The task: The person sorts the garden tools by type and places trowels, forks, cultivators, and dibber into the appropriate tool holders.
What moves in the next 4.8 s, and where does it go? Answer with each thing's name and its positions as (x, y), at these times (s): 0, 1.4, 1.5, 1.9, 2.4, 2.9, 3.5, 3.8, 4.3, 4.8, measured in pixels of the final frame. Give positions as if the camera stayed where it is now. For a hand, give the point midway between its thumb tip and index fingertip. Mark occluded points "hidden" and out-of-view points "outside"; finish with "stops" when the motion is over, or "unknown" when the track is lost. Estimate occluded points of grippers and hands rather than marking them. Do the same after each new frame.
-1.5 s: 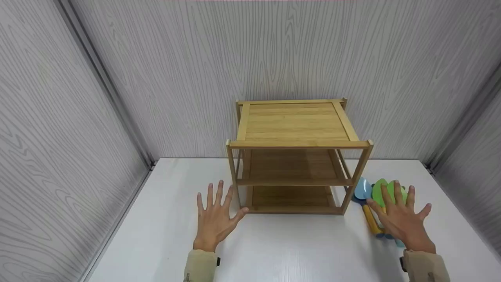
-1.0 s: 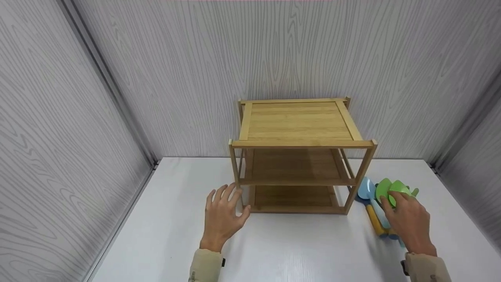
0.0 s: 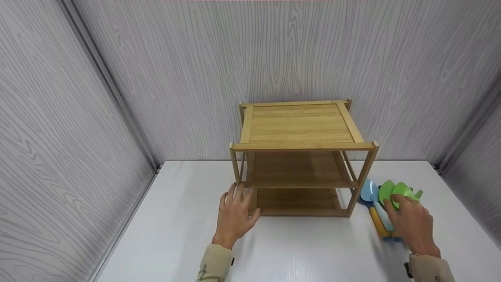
right hand: (385, 196) (386, 190) (385, 189) (385, 189) (384, 190) (381, 194) (378, 200) (377, 206) (377, 207) (376, 211)

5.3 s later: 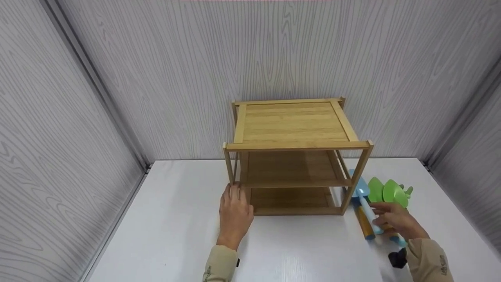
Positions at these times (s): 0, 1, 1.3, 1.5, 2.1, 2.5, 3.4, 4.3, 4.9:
light blue trowel: (362, 199) (377, 199) (379, 200) (380, 200) (380, 199) (366, 199) (334, 192) (322, 187) (302, 185)
right hand: (369, 209) (380, 213) (381, 214) (381, 214) (379, 212) (367, 212) (338, 204) (327, 199) (309, 197)

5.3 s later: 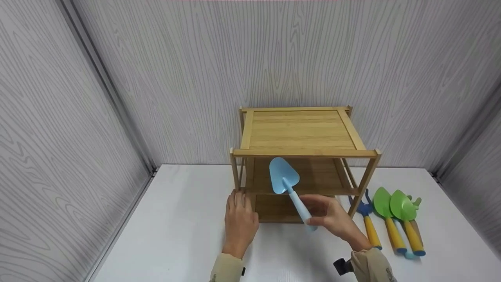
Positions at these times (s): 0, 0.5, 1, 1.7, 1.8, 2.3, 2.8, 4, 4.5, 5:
light blue trowel: (292, 193) (277, 191) (266, 187) (264, 161) (266, 155) (267, 141) (265, 128) (262, 124) stops
right hand: (299, 204) (284, 202) (276, 200) (271, 176) (271, 171) (270, 153) (265, 139) (261, 127) (259, 126) (257, 125)

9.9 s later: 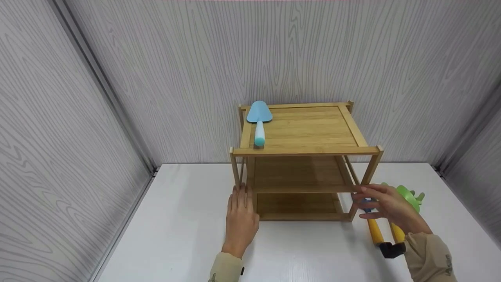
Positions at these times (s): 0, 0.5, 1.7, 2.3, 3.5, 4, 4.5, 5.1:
green trowel with yellow handle: (391, 214) (391, 214) (391, 214) (391, 214) (391, 214) (384, 213) (383, 212) (379, 207)
right hand: (354, 184) (361, 189) (388, 198) (397, 204) (388, 215) (383, 217) (383, 217) (379, 213)

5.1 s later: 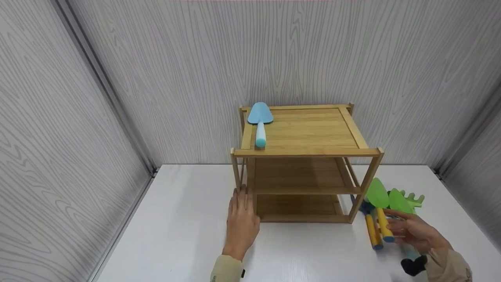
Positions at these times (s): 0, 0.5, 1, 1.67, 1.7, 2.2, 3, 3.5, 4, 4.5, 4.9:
green trowel with yellow handle: (380, 208) (383, 206) (386, 200) (389, 191) (390, 191) (392, 190) (397, 185) (398, 183) (401, 179) (390, 173) (376, 166)

